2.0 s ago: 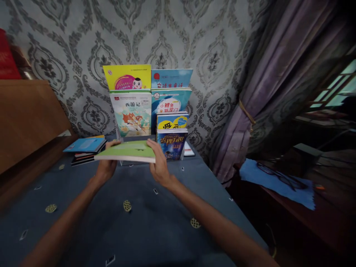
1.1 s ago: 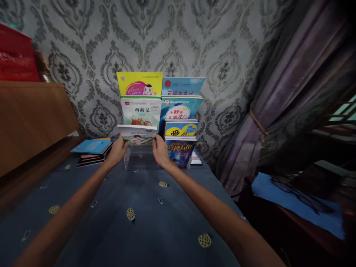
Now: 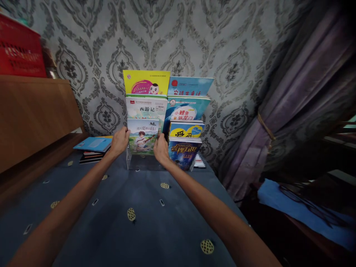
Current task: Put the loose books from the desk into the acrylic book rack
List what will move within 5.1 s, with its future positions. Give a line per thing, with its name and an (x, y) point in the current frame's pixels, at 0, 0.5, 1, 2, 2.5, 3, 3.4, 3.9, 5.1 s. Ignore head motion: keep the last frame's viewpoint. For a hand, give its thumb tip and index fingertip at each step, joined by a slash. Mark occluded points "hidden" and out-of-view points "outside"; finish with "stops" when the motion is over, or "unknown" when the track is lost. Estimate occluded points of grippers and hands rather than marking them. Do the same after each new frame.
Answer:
blue paperback with girl in straw hat on cover: (93, 144) (93, 144) (93, 144) (94, 144) (93, 145) (91, 155) (93, 182) (111, 203) (115, 206)
left hand: (129, 131)/(129, 134) (129, 131)/(129, 134) (129, 135)/(129, 138) (107, 151)/(103, 146) (99, 154)/(100, 152) (91, 169)/(98, 165) (100, 198)/(106, 193) (129, 211)/(134, 201) (111, 209)/(113, 195)
right hand: (158, 141)/(155, 135) (155, 146)/(156, 133) (153, 148)/(157, 133) outside/(68, 264) unknown

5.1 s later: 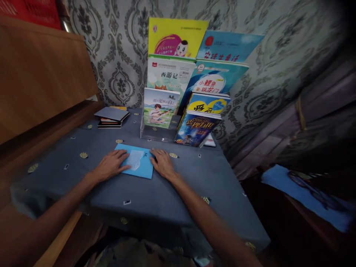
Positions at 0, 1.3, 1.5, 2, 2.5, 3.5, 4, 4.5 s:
blue paperback with girl in straw hat on cover: (133, 161) (147, 159) (148, 165) stops
right hand: (151, 157)/(148, 151) (157, 150)/(161, 157) (160, 158)/(164, 163) (141, 157)/(133, 145) (163, 151)/(157, 144) (163, 149)/(159, 142) (162, 151)/(158, 143) (162, 152)/(158, 144)

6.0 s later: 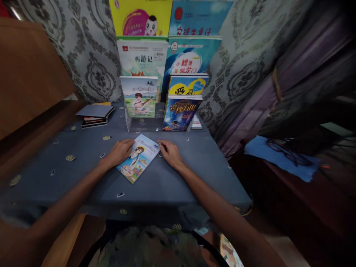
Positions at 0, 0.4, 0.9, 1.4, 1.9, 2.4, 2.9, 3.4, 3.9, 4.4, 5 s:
blue paperback with girl in straw hat on cover: (138, 157) (135, 156) (132, 154) (132, 155) (132, 157) (146, 159) stops
left hand: (132, 146)/(136, 143) (156, 157)/(159, 150) (148, 159)/(148, 157) (146, 158)/(147, 157) (137, 144)/(135, 142) (136, 144)/(137, 143) (136, 144)/(137, 143) (139, 147)/(138, 142) (138, 157)/(141, 149) (133, 179)/(139, 172) (134, 180)/(140, 172)
right hand: (160, 145)/(155, 142) (162, 143)/(158, 138) (161, 143)/(157, 139) (164, 140)/(160, 136) (157, 148)/(153, 145) (151, 147)/(146, 143) (153, 146)/(150, 140) (149, 160)/(148, 149) (149, 159)/(148, 148) (148, 160)/(147, 150) (147, 187)/(149, 166)

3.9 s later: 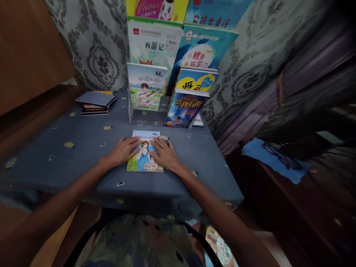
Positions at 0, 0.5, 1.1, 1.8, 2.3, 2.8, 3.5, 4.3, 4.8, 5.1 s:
left hand: (139, 149)/(142, 142) (133, 171)/(139, 164) (134, 171)/(140, 164) (139, 144)/(141, 138) (141, 134)/(144, 132) (148, 135)/(155, 133) (164, 144)/(160, 142) (163, 141)/(157, 145) stops
right hand: (150, 152)/(150, 142) (149, 153)/(148, 143) (147, 179)/(150, 159) (155, 144)/(154, 137) (162, 138)/(157, 131) (166, 137)/(162, 132) (169, 135)/(162, 132) (170, 133)/(166, 130) stops

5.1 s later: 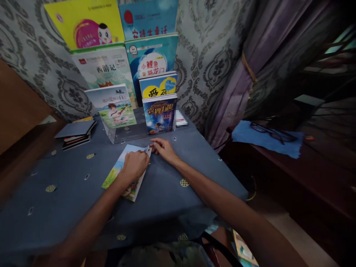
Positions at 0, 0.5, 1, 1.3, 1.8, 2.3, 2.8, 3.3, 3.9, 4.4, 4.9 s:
left hand: (146, 155)/(143, 159) (150, 157)/(144, 157) (145, 155)/(143, 156) (135, 150)/(135, 150) (133, 149)/(129, 151) (132, 154)/(135, 147) (140, 164)/(142, 161) (145, 188)/(146, 181) (144, 189)/(146, 182) (125, 168)/(122, 158) (124, 159)/(122, 155)
right hand: (153, 143)/(148, 141) (152, 145)/(146, 142) (150, 150)/(146, 150) (151, 151)/(147, 150) (149, 150)/(142, 147) (146, 156)/(140, 152) (153, 178)/(144, 177) (153, 177)/(144, 173) (152, 181)/(145, 179) (139, 174)/(137, 166) (140, 170)/(138, 159)

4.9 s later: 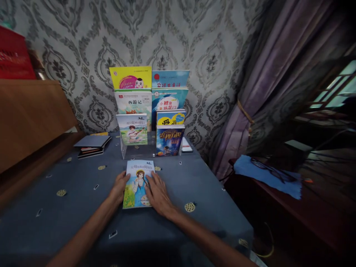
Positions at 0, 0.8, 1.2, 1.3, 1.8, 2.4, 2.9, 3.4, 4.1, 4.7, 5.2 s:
blue paperback with girl in straw hat on cover: (139, 184) (137, 168) (137, 167) (137, 167) (137, 168) (138, 165) (134, 160) (129, 120) (134, 129) stops
left hand: (133, 174)/(131, 170) (127, 160)/(131, 160) (129, 164)/(131, 163) (129, 164)/(131, 163) (130, 164)/(131, 163) (133, 166)/(132, 160) unknown
right hand: (147, 187)/(146, 176) (152, 165)/(149, 165) (153, 165)/(149, 164) (153, 165)/(149, 163) (153, 165)/(148, 163) (153, 164)/(149, 161) (148, 158)/(144, 158) (143, 121)/(140, 123) (145, 128)/(143, 128) (146, 130)/(144, 129) unknown

